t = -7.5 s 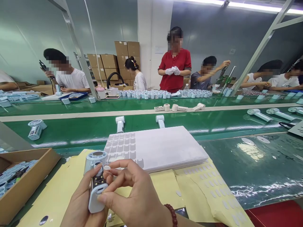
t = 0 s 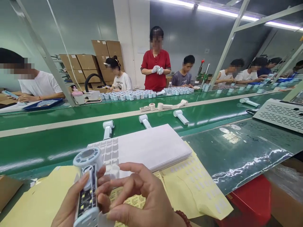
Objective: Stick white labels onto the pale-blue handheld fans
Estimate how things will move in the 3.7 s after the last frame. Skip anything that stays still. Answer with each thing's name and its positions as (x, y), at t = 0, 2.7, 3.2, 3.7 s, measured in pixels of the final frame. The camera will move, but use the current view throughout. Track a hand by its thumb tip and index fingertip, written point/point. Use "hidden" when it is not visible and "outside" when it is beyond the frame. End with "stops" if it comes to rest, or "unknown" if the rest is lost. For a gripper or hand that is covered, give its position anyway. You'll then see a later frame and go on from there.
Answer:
pale-blue handheld fan: (87, 186) hidden hidden (111, 181)
right hand: outside/(116, 171) (156, 175)/(159, 178) (152, 187)/(156, 186) (111, 219)/(120, 209)

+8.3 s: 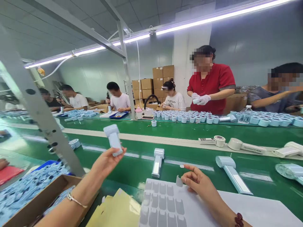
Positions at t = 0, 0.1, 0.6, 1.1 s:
pale-blue handheld fan: hidden (120, 154) outside outside
grey-white label: (179, 182) (180, 183) outside hidden
right hand: (182, 176)/(182, 168) (182, 177)/(181, 169) outside unknown

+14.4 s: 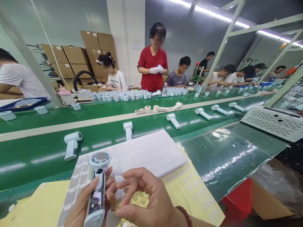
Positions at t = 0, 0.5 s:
pale-blue handheld fan: (97, 186) (104, 189)
right hand: (112, 223)/(122, 179) outside/(118, 179)

